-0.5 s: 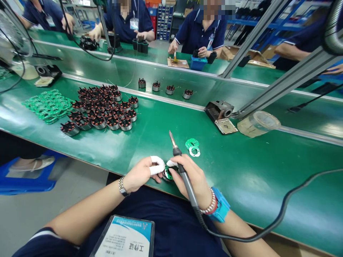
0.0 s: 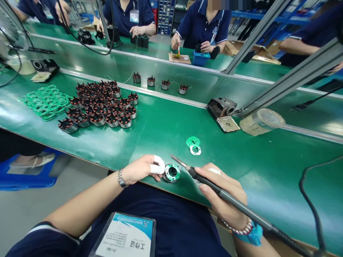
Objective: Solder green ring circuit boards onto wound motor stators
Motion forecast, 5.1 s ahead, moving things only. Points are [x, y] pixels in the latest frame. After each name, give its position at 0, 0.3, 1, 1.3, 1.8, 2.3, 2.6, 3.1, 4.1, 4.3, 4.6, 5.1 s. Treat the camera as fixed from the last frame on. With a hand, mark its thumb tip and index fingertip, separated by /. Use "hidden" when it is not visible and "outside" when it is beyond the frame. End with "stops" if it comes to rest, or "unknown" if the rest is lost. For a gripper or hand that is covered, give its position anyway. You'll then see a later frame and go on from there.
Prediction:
soldering iron: [225, 196] [227, 197] [205, 185] [189, 181] [187, 185] [185, 186] [185, 185] [177, 182] [213, 203] [213, 203] [211, 204] [220, 194]
left hand: [165, 171]/[163, 172] [164, 171]/[163, 172] [166, 171]/[163, 172] [162, 167]/[161, 168] [160, 176]/[160, 181] [159, 180]/[164, 179] [163, 172]/[162, 175] [164, 167]/[161, 169] stops
right hand: [199, 181]/[192, 171] [198, 182]/[189, 180] [186, 180]/[181, 174] [177, 175]/[169, 168] [172, 175]/[172, 163] [171, 175]/[170, 164] [170, 176]/[171, 163] [166, 167]/[160, 162] [192, 187]/[183, 182] [191, 186]/[182, 182] [190, 187]/[181, 184] [202, 180]/[193, 176]

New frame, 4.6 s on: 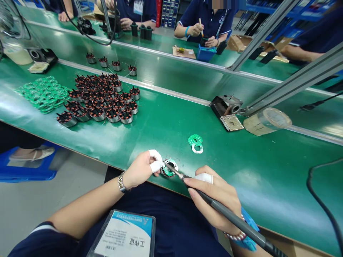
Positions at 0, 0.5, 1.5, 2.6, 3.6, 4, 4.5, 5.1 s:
soldering iron: [215, 205] [225, 196] [250, 155] [207, 192] [217, 205] [218, 206] [218, 204] [225, 206]
wound stator with green ring board: [169, 169] [170, 169] [176, 166] [172, 173] [170, 169] stops
solder wire: hidden hidden outside [147, 95] [140, 100] [138, 102] [139, 102] [136, 102]
left hand: [164, 163]/[161, 164] [164, 164]/[161, 165] [186, 64]/[188, 68] [172, 157]/[171, 154] unknown
right hand: [193, 187]/[184, 183] [206, 180]/[197, 176] [238, 149]/[234, 143] [186, 169]/[186, 165] [196, 187]/[187, 180] [196, 186]/[187, 181] [194, 185]/[185, 180] [199, 185]/[192, 181]

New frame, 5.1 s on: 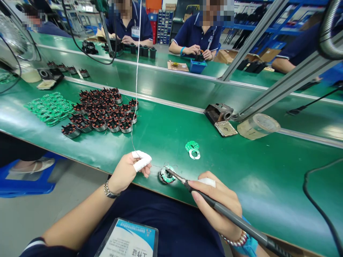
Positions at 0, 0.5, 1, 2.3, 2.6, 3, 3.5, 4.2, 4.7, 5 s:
soldering iron: [219, 208] [216, 206] [217, 204] [222, 204] [219, 204] [212, 203] [217, 203] [311, 153] [217, 182] [182, 183]
solder wire: [135, 114] [139, 114] [140, 115] [144, 115] stops
left hand: [151, 158]/[149, 160] [153, 159]/[152, 162] [155, 158]/[154, 161] [162, 171]/[158, 174] [161, 172]/[158, 174] [162, 171]/[159, 173] [161, 170]/[159, 173] [161, 171]/[159, 175] [161, 170]/[158, 172] [163, 168]/[159, 166]
right hand: [195, 190]/[187, 186] [190, 188]/[183, 183] [194, 189]/[187, 184] [199, 188]/[191, 183] [197, 189]/[188, 184] [191, 188]/[183, 183] [197, 189]/[188, 184] [291, 135]/[289, 130] [191, 174]/[197, 160] [168, 180]/[169, 166]

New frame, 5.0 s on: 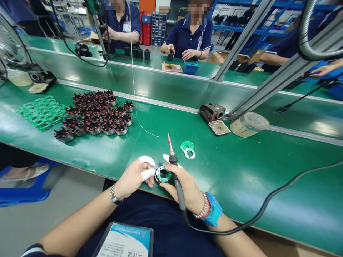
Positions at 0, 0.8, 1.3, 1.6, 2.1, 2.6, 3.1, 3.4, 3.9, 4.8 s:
soldering iron: [177, 183] [176, 184] [182, 185] [185, 182] [185, 185] [184, 183] [186, 186] [187, 186] [184, 188] [204, 142]
wound stator with green ring board: [163, 175] [163, 174] [165, 173] [167, 178] [167, 176] [167, 177] [168, 181] [168, 181] [168, 180] [173, 132]
left hand: [158, 169]/[155, 167] [154, 173]/[154, 176] [154, 182]/[158, 168] [155, 176]/[162, 172] [158, 177]/[162, 175] [155, 185]/[164, 173] [155, 181]/[161, 175] [153, 184]/[161, 180] [157, 180]/[161, 180] [125, 135]/[126, 131]
right hand: [164, 180]/[164, 167] [163, 179]/[163, 166] [166, 180]/[171, 164] [170, 183]/[172, 167] [170, 182]/[171, 167] [169, 182]/[169, 167] [170, 186]/[171, 170] [169, 187]/[171, 169] [168, 186]/[170, 170] [191, 143]/[193, 130]

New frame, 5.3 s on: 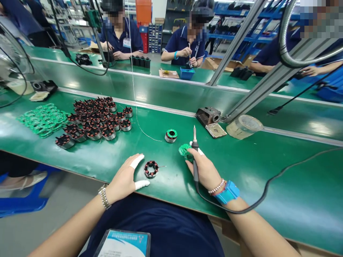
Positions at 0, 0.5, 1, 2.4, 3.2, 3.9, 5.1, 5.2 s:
soldering iron: [196, 164] [184, 187] [203, 195] [210, 193] [229, 184] [210, 189] [196, 185] [195, 187]
copper-wound motor stator: [151, 169] [153, 176] [153, 180] [156, 178] [155, 180] [159, 176] stops
green ring circuit board: [189, 156] [168, 177] [170, 175] [170, 175] [170, 175] [170, 175] [175, 178] [174, 179]
left hand: [147, 178]/[145, 154] [156, 185]/[154, 167] [153, 188]/[156, 169] [155, 187]/[159, 169] [154, 186]/[158, 169] [159, 184]/[160, 165] stops
right hand: [187, 162]/[185, 152] [174, 176]/[171, 170] [185, 182]/[179, 178] [189, 186]/[183, 183] [206, 171]/[201, 167] [195, 177]/[191, 172] [175, 188]/[180, 168] [174, 188]/[179, 169]

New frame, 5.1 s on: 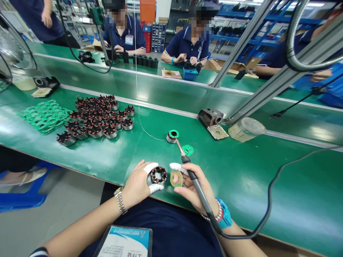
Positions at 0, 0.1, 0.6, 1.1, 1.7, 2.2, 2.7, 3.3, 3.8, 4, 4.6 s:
soldering iron: [198, 187] [197, 189] [186, 183] [176, 181] [173, 183] [174, 183] [191, 200] [182, 196] [170, 183] [175, 186] [170, 186]
green ring circuit board: [176, 178] [175, 180] [168, 172] [160, 175] [160, 174] [160, 173] [159, 172] [158, 172] [159, 172] [161, 176] [160, 180]
left hand: [160, 183]/[159, 164] [161, 183]/[159, 165] [160, 182]/[159, 165] [159, 182]/[161, 166] [159, 181]/[161, 164] [159, 181]/[161, 163] [162, 179]/[159, 165] [162, 179]/[159, 165] [144, 172]/[149, 173] [152, 181]/[152, 181] [158, 176]/[153, 177]
right hand: [177, 189]/[182, 169] [175, 189]/[181, 170] [165, 179]/[172, 159] [156, 182]/[160, 163] [157, 180]/[160, 166] [156, 179]/[158, 166] [179, 186]/[177, 183] [172, 185]/[170, 177] [159, 180]/[158, 167] [162, 185]/[160, 170] [160, 173]/[153, 174]

